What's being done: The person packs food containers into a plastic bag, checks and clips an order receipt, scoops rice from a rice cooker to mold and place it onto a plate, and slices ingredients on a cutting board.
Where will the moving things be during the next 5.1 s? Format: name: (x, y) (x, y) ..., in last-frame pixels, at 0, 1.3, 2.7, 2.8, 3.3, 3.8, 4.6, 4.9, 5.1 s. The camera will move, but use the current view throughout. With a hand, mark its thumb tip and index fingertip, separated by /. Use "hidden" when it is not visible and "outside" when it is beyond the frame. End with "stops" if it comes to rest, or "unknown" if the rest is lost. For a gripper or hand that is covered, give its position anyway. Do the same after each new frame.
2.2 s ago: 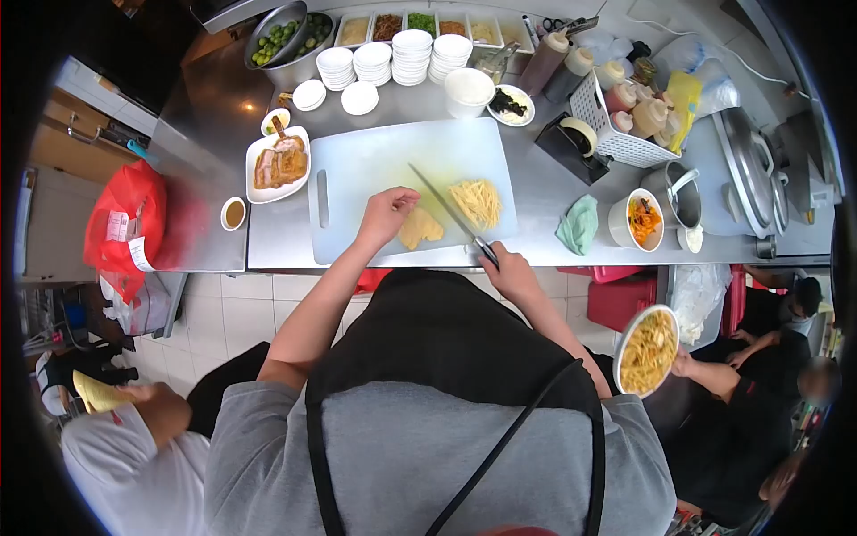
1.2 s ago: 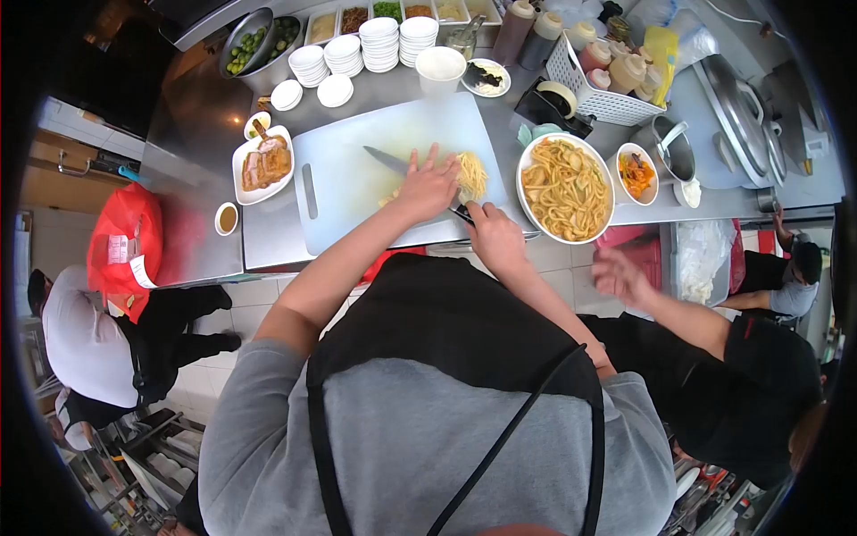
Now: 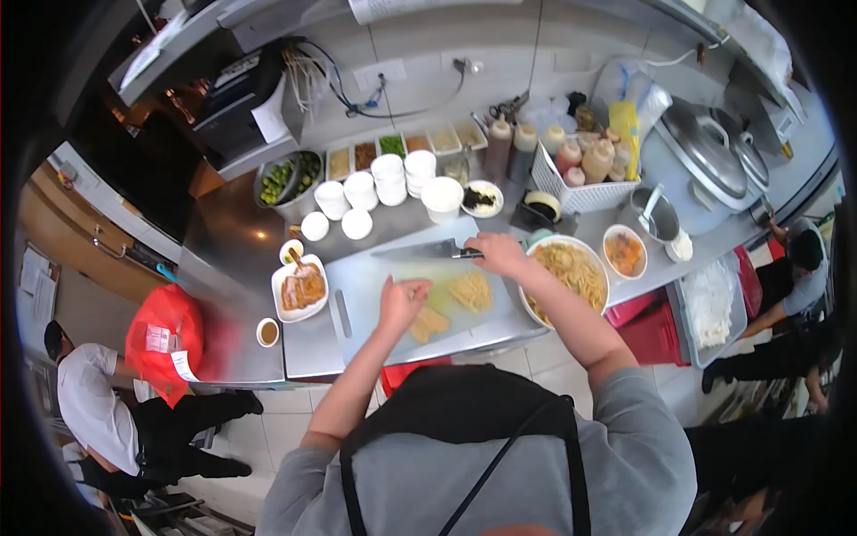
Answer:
green cleaning cloth: (538, 237) (538, 237) (508, 198) (511, 197) (495, 216) (522, 235) stops
left hand: (417, 300)/(429, 287) (362, 47)/(359, 35) (487, 214)/(484, 201) (494, 198)/(493, 182) (461, 222)/(460, 204) (306, 308)/(307, 302) (254, 359)/(257, 354) (261, 344)/(264, 341) (267, 337)/(270, 332)
right hand: (476, 259)/(470, 248) (480, 262)/(477, 260) (525, 181)/(524, 176) (524, 179)/(523, 175) (501, 212)/(499, 207) (481, 172)/(479, 160) (388, 149)/(386, 149) (395, 141)/(394, 140) (399, 134)/(398, 131)

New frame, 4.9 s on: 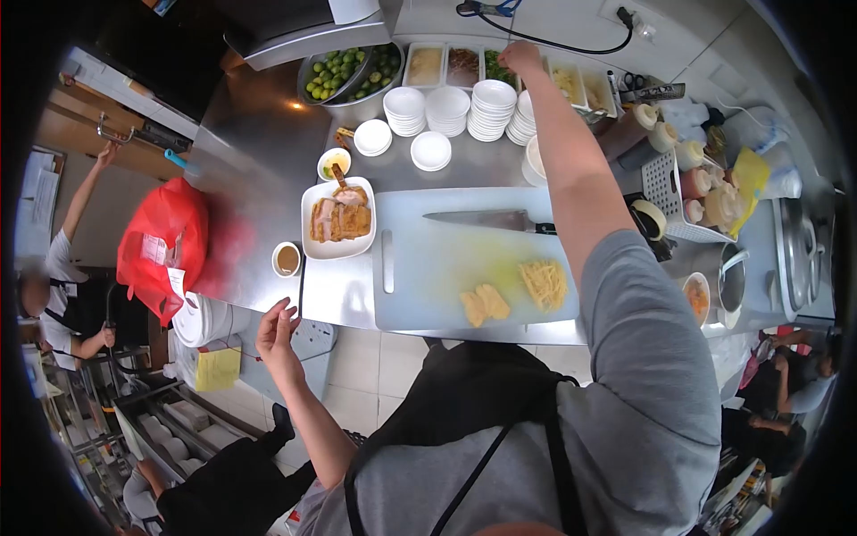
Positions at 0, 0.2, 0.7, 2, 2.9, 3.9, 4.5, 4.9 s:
small metal scallion spoon: (499, 62) (506, 58) (691, 194) (645, 196) hidden hidden hidden hidden
small metal garnish spoon: hidden hidden hidden hidden (457, 78) (698, 194) (674, 310) hidden
left hand: (281, 311)/(285, 302) (291, 304)/(294, 294) (368, 275)/(374, 265) (383, 279)/(386, 268) (305, 334)/(304, 327) (339, 288)/(342, 277) (494, 320)/(500, 308) (599, 343)/(594, 329)
right hand: (504, 61)/(502, 59) (511, 55)/(510, 50) (703, 208)/(699, 195) (646, 213)/(650, 197) (457, 67)/(456, 66) (700, 215)/(701, 209) (678, 314)/(678, 309) (675, 330)/(675, 323)

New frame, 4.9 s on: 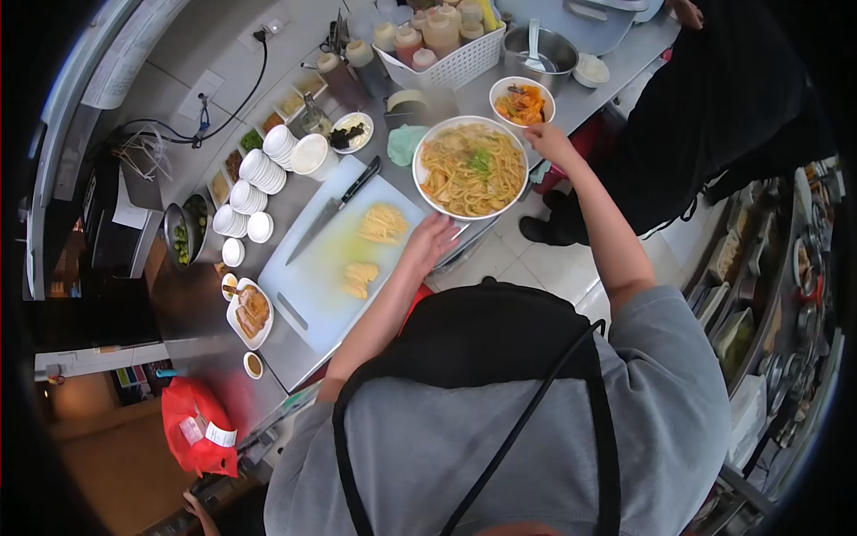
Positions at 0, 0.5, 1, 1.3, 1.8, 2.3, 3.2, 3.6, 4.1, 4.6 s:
green cleaning cloth: (404, 143) (404, 143) (407, 137) (378, 120) (421, 122) (418, 215) (412, 148) (537, 223) (484, 194) (457, 221)
large white bowl of noodles: (470, 167) (466, 174) (357, 218) (332, 207) (351, 185) (362, 157) (320, 223) (326, 232) (336, 224) (338, 232)
left hand: (445, 218)/(445, 213) (440, 218)/(437, 203) (322, 287)/(316, 258) (299, 279)/(298, 254) (316, 250)/(320, 234) (344, 220)/(345, 205) (315, 291)/(312, 275) (317, 295)/(317, 280) (318, 289)/(319, 277) (320, 295)/(321, 285)
right hand: (527, 137)/(525, 132) (529, 144)/(519, 149) (402, 143)/(400, 138) (368, 111)/(357, 111) (435, 140)/(422, 130) (414, 237)/(403, 218) (414, 161)/(400, 155) (537, 191)/(536, 194) (495, 223)/(483, 213) (451, 216)/(436, 218)

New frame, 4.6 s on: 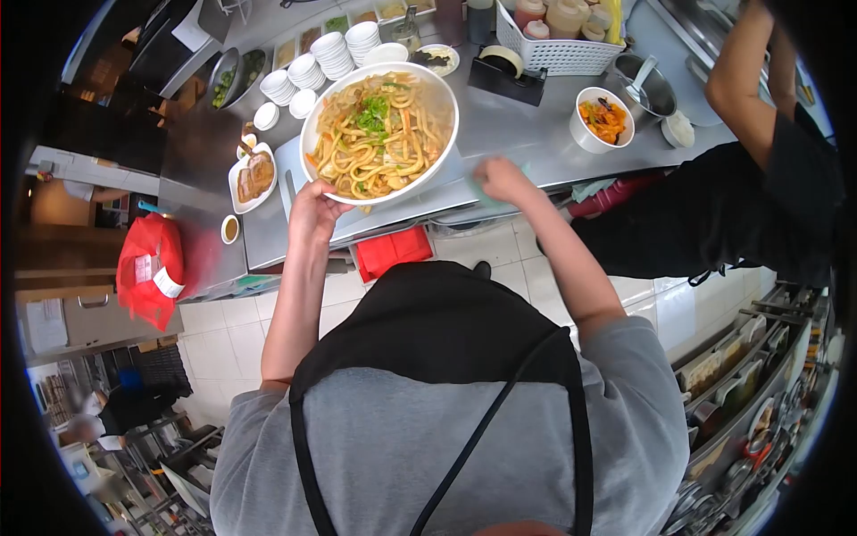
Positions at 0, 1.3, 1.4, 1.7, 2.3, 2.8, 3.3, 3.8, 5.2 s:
green cleaning cloth: (490, 189) (574, 172) (581, 163) (536, 145) (558, 179) (577, 208) (423, 153) (412, 187) (516, 143)
large white bowl of noodles: (379, 133) (378, 127) (357, 139) (240, 198) (190, 210) (195, 182) stops
left hand: (329, 184)/(334, 176) (336, 186)/(344, 175) (319, 201)/(326, 190) (236, 257)/(238, 242) (187, 239)/(191, 233) (192, 202)/(194, 196) (230, 146)/(230, 130) (367, 184)/(370, 143) (406, 182)/(424, 165)
right hand: (488, 180)/(473, 174) (594, 156)/(584, 140) (580, 145)/(575, 133) (525, 164)/(519, 147) (529, 172)/(539, 164) (536, 210)/(549, 198) (360, 142)/(348, 123) (379, 134)/(375, 143) (491, 187)/(491, 181)

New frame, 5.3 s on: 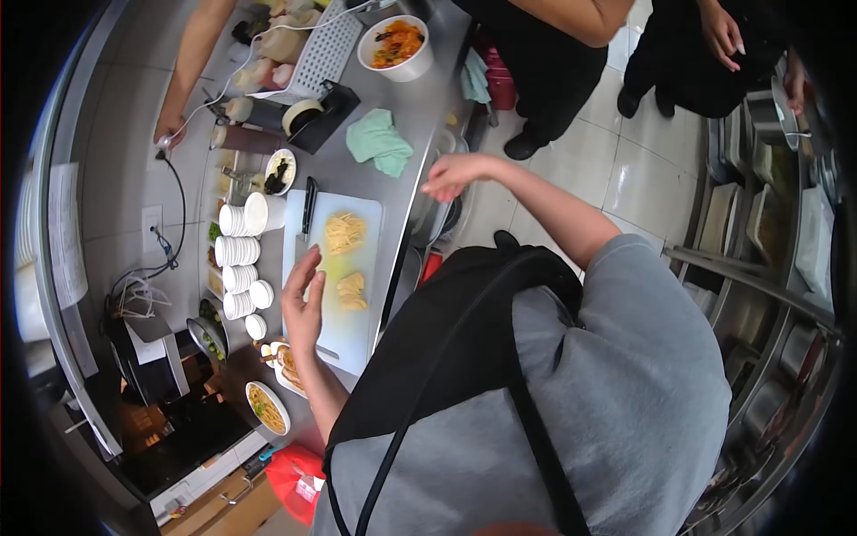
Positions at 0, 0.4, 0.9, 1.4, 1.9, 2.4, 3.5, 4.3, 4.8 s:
green cleaning cloth: (379, 142) (379, 142) (379, 142) (379, 142) (379, 142) (379, 142) (379, 142) (379, 142) (443, 86)
small brown serving utensil: hidden hidden hidden (428, 188) (437, 175) (340, 207) (245, 410) hidden hidden
left hand: (321, 274)/(317, 252) (295, 245)/(295, 246) (235, 290)/(214, 272) (228, 313)/(208, 292) (224, 322)/(218, 312) (269, 395)/(264, 389) (325, 479)/(324, 475) (267, 312)/(266, 304) (365, 72)/(365, 73)
right hand: (423, 191)/(428, 194) (461, 112)/(458, 117) (434, 162)/(426, 156) (431, 189)/(421, 181) (443, 178)/(447, 184) (341, 194)/(335, 187) (251, 401)/(245, 407) (374, 60)/(376, 54) (461, 85)/(447, 76)

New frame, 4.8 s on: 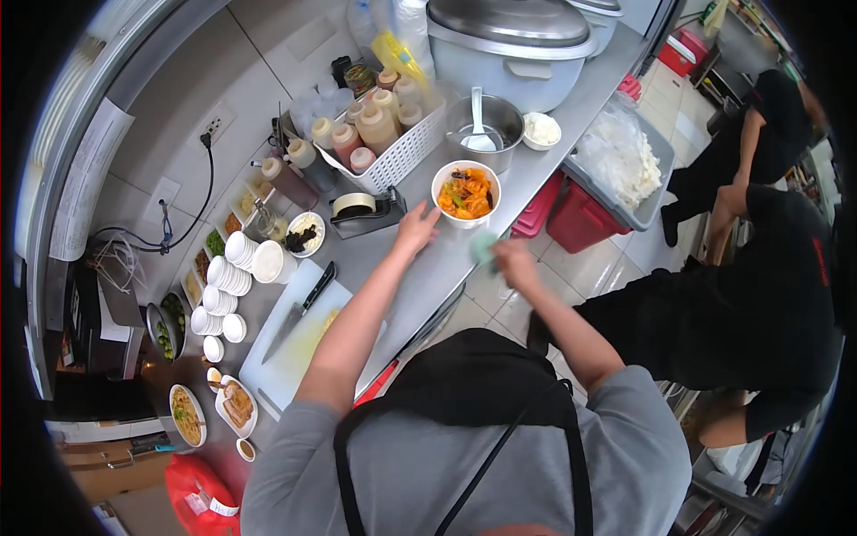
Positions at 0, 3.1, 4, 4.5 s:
green cleaning cloth: (485, 249) (469, 226) stops
white paper tub of orange stir-fry: (465, 194) (363, 270) stops
clear round plastic lid: hidden hidden (395, 228) (439, 217)

